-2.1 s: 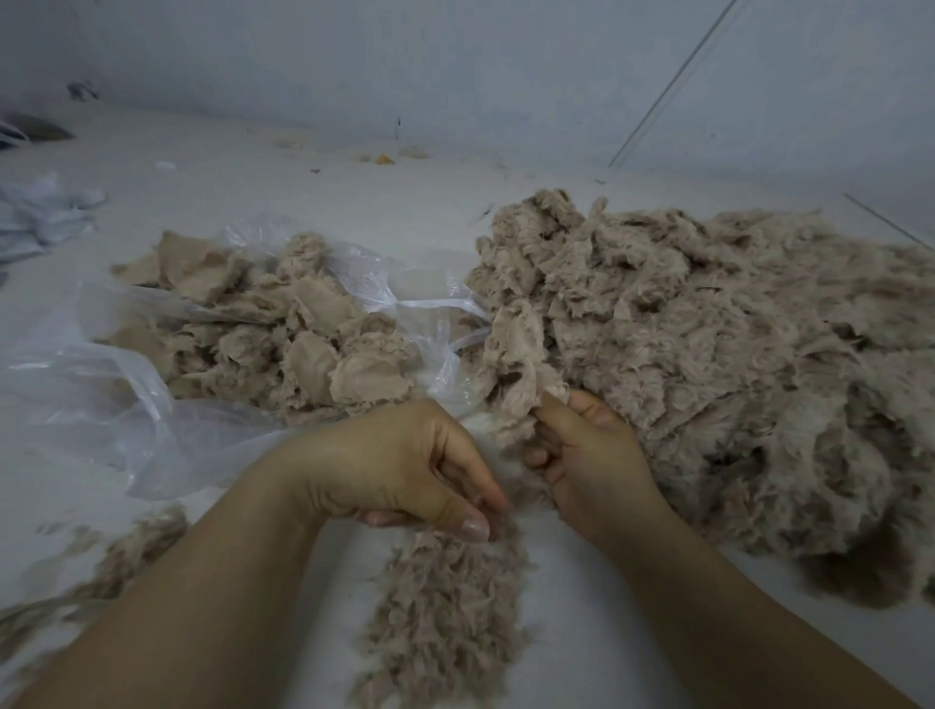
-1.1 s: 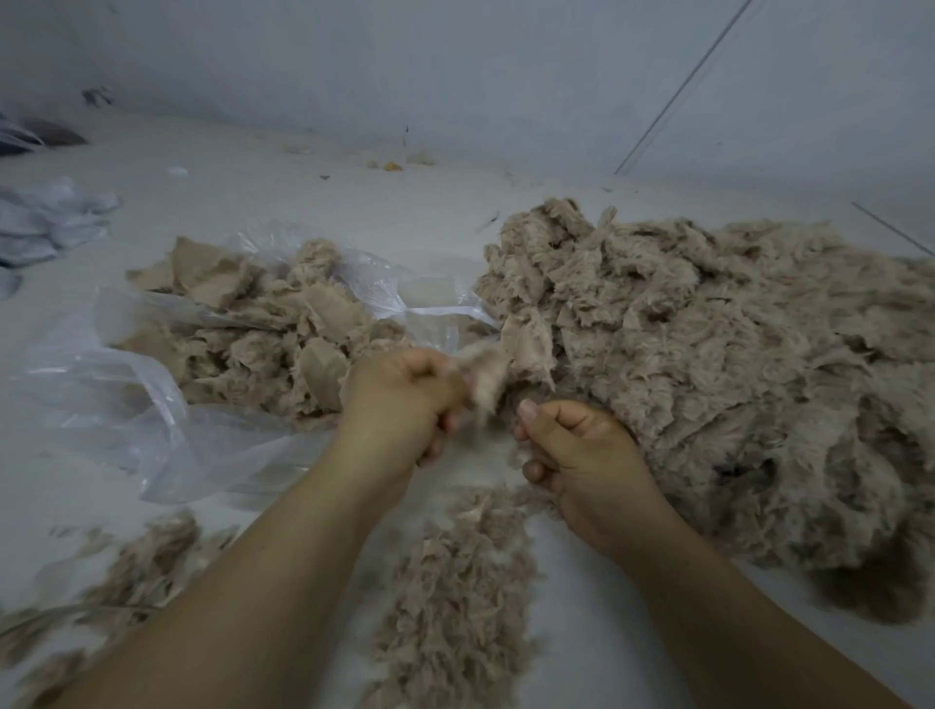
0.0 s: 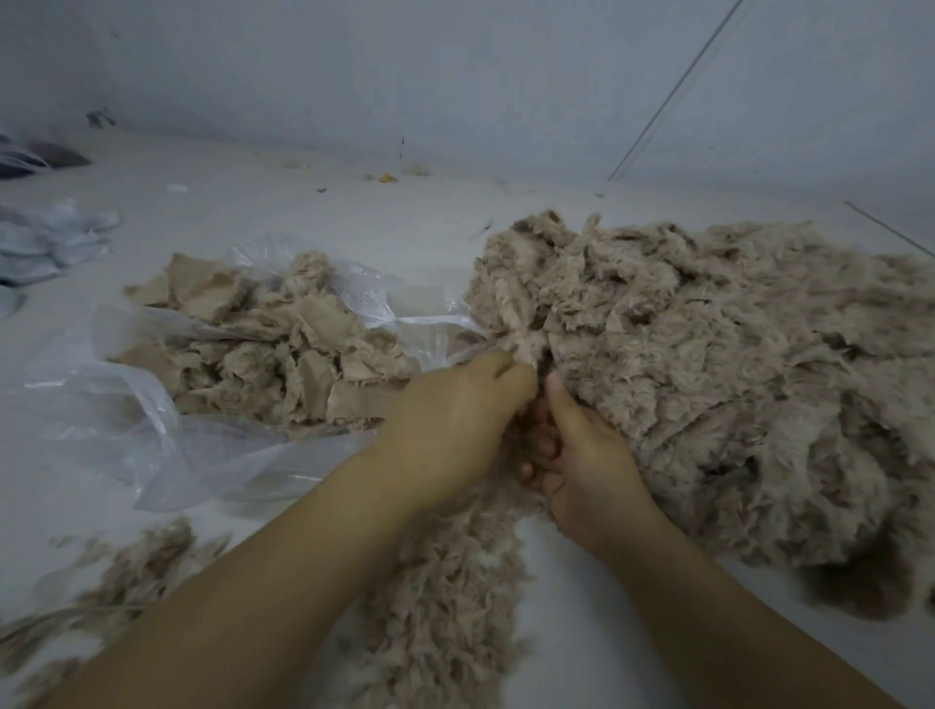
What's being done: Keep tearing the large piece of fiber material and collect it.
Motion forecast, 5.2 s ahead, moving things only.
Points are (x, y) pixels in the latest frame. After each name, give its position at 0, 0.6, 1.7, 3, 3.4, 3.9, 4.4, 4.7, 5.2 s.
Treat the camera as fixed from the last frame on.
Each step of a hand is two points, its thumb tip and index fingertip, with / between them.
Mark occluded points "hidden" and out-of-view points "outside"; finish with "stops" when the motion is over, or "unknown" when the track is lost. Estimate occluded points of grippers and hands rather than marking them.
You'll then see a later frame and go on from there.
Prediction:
beige fiber scrap: (526, 352) (522, 411) (509, 408) (513, 425) (511, 416) (511, 415) (303, 324) (280, 346) (280, 346)
flat beige fiber scrap: hidden hidden hidden (453, 359) (453, 359) (453, 359) (453, 359) (459, 358) (490, 400)
left hand: (497, 416)/(511, 407) (531, 366)/(497, 401) (494, 379)/(491, 415) (514, 397)/(497, 441) (487, 430)/(470, 451) (507, 410)/(489, 451) (346, 322)/(376, 341) (445, 357)/(458, 358) (501, 418)/(499, 375)
right hand: (548, 374)/(515, 414) (513, 408)/(510, 432) (512, 401)/(493, 423) (502, 409)/(490, 421) (535, 393)/(517, 405) (523, 398)/(496, 410) (509, 410)/(506, 441) (505, 411)/(492, 435) (510, 398)/(491, 429)

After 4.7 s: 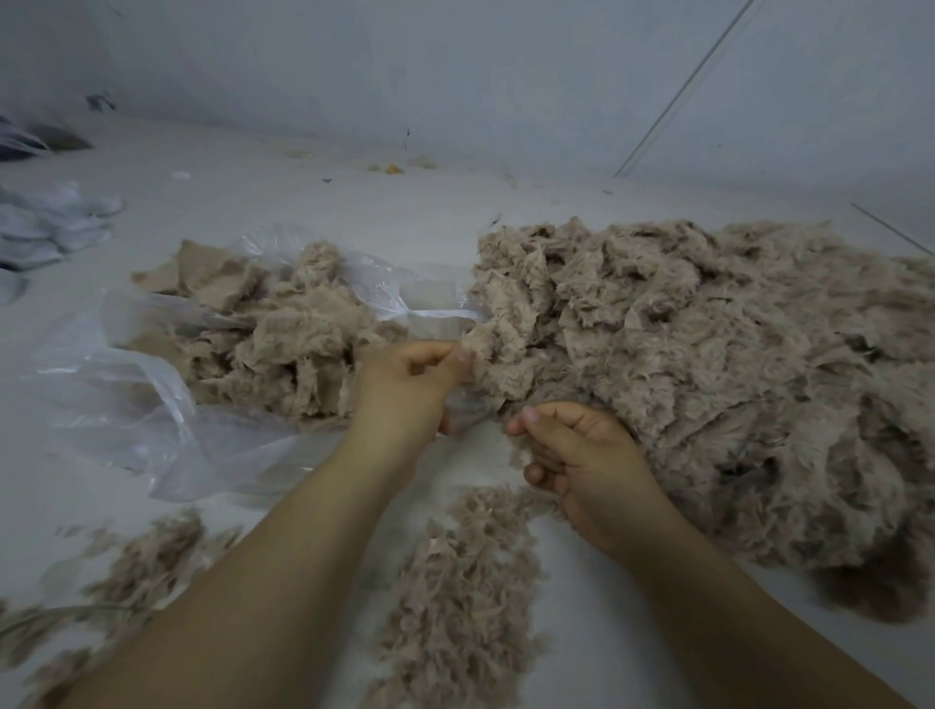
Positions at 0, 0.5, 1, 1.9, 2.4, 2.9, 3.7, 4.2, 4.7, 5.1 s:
flat beige fiber scrap: (475, 352) (507, 396) (508, 387) (529, 415) (517, 416) (517, 422) (433, 353) (343, 315) stops
left hand: (460, 351)/(472, 353) (516, 414)/(514, 371) (485, 379)/(512, 352) (486, 398)/(496, 421) (502, 383)/(517, 399) (483, 365)/(494, 387) (420, 346)/(423, 354) (493, 401)/(486, 396) (526, 420)/(522, 439) (528, 390)/(519, 433)
right hand: (519, 407)/(507, 431) (526, 394)/(506, 425) (515, 412)/(511, 418) (538, 393)/(513, 409) (526, 404)/(502, 421) (525, 408)/(502, 426) (537, 403)/(518, 432) (538, 395)/(508, 426) (522, 402)/(526, 443) (513, 415)/(514, 445)

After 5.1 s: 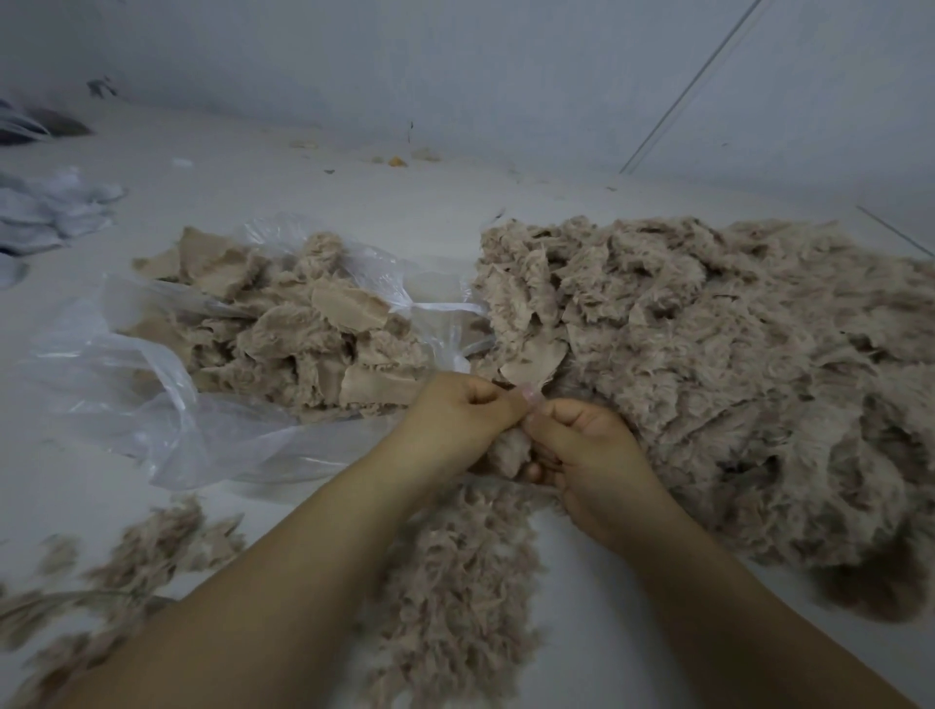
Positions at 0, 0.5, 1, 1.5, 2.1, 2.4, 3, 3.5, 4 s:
oblong beige fiber scrap: (510, 443) (511, 442) (528, 422) (519, 421) (516, 412) (409, 341) (275, 376) (294, 374) (294, 374)
beige fiber scrap: (535, 361) (533, 361) (535, 358) (535, 358) (535, 358) (535, 358) (535, 358) (536, 355) (536, 387)
left hand: (531, 384)/(521, 427) (503, 372)/(509, 370) (512, 392)/(509, 415) (514, 373)/(500, 407) (516, 391)/(499, 433) (409, 326)/(416, 340) (416, 376)/(398, 407) (540, 376)/(518, 377) (528, 439)/(543, 436)
right hand: (515, 409)/(516, 438) (527, 405)/(509, 420) (548, 410)/(536, 404) (510, 423)/(497, 424) (526, 405)/(501, 414) (536, 395)/(531, 434) (535, 397)/(522, 428) (563, 374)/(547, 421) (537, 384)/(530, 421)

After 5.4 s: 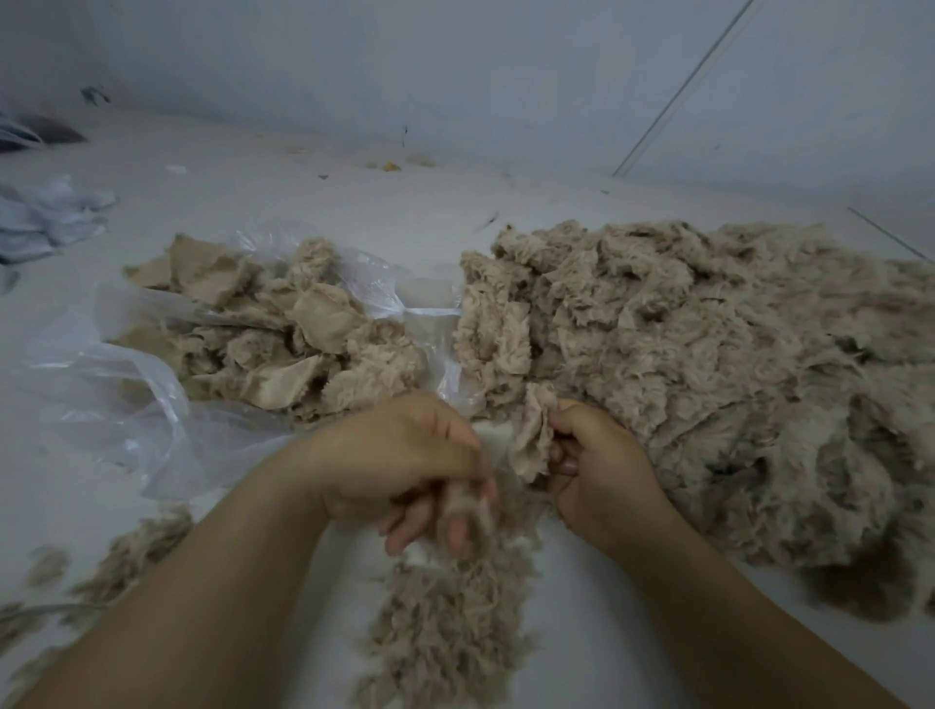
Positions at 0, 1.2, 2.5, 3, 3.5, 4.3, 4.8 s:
beige fiber scrap: (532, 430) (514, 414) (322, 306) stops
flat beige fiber scrap: hidden hidden hidden (489, 375) (512, 396) (512, 418) (514, 407)
left hand: (494, 461)/(486, 499) (469, 378)/(470, 406) (497, 407)/(524, 356) (470, 383)/(503, 337) (516, 398)/(527, 392) (496, 387)/(537, 371) (515, 382)/(522, 391)
right hand: (539, 423)/(550, 429) (521, 398)/(502, 417) (509, 413)/(503, 429) (510, 414)/(502, 430) (531, 388)/(515, 417) (510, 409)/(514, 420) (512, 415)/(520, 428)

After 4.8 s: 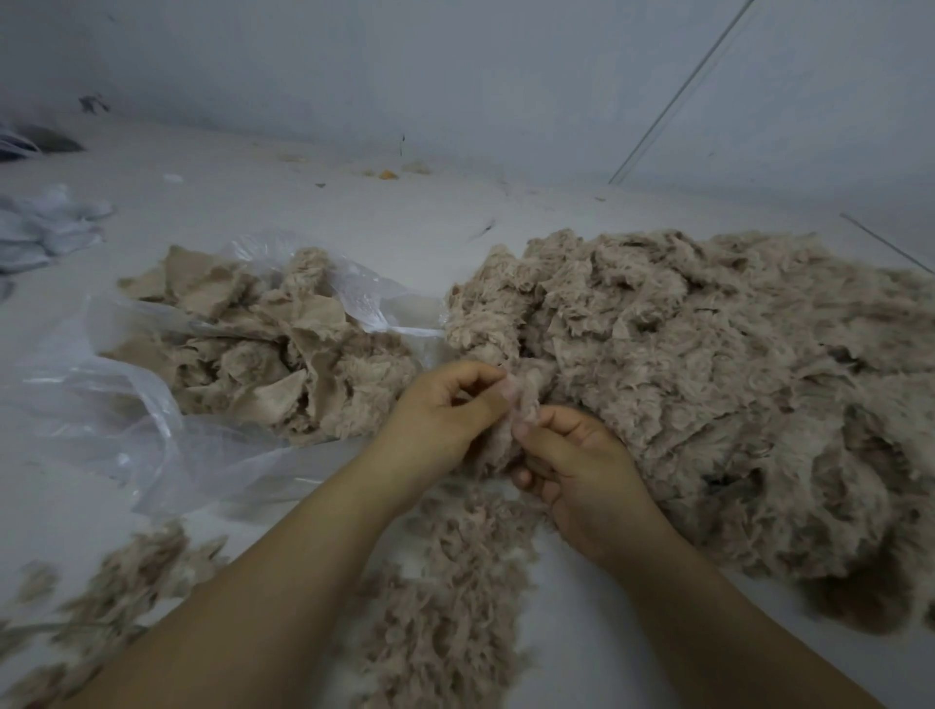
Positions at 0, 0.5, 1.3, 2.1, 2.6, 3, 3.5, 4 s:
flat beige fiber scrap: (510, 417) (520, 439) (508, 427) (514, 425) (407, 374) (392, 372) (374, 369) (374, 369)
left hand: (510, 391)/(518, 401) (519, 409)/(498, 452) (497, 412)/(497, 378) (503, 431)/(481, 455) (385, 349)/(386, 370) (359, 395)/(364, 396) (507, 400)/(499, 402) (525, 403)/(522, 406)
right hand: (508, 425)/(516, 439) (513, 420)/(528, 415) (511, 427)/(495, 424) (526, 412)/(512, 426) (520, 416)/(514, 441) (514, 415)/(510, 438) (543, 396)/(534, 442) (546, 388)/(520, 413)

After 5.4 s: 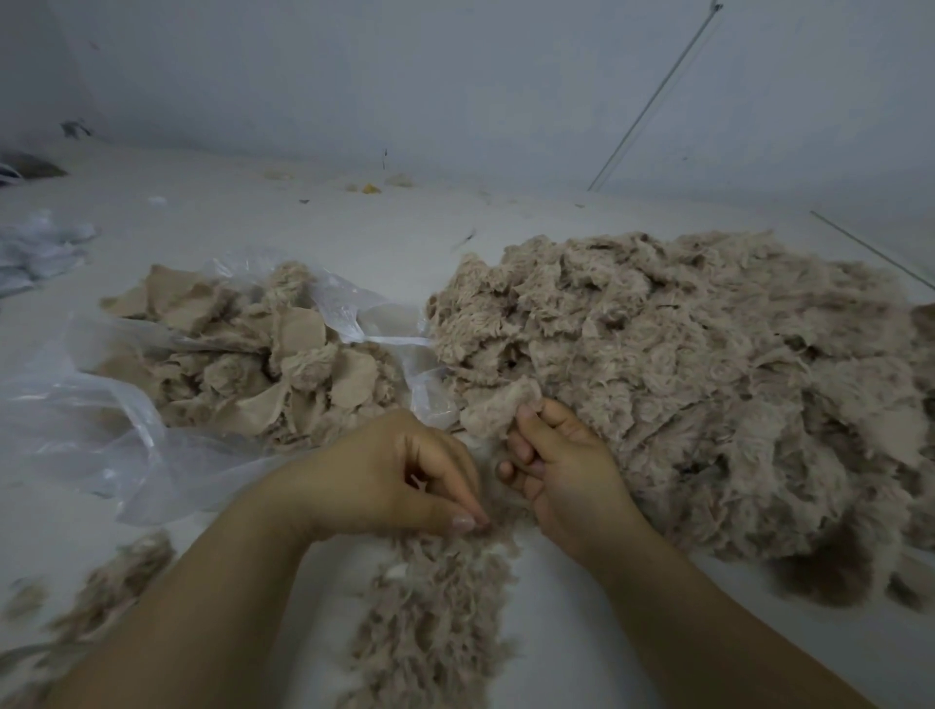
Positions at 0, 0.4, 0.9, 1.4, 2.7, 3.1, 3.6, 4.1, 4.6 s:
beige fiber scrap: (500, 408) (500, 423) (495, 409) (488, 425) (487, 423) (348, 366) (312, 372) stops
small beige fiber tuft: hidden hidden hidden hidden hidden hidden (483, 358) (479, 369) (492, 420)
left hand: (478, 517)/(485, 510) (496, 440)/(480, 426) (492, 429)/(491, 438) (479, 414)/(471, 388) (482, 417)/(458, 439) (339, 354)/(340, 366) (474, 369)/(476, 341) (474, 385)/(468, 364) (461, 426)/(494, 418)
right hand: (514, 407)/(514, 424) (503, 435)/(486, 419) (516, 395)/(494, 432) (510, 403)/(487, 425) (498, 413)/(491, 446) (495, 413)/(487, 443) (500, 412)/(486, 439) (495, 412)/(482, 428) (503, 408)/(493, 423)

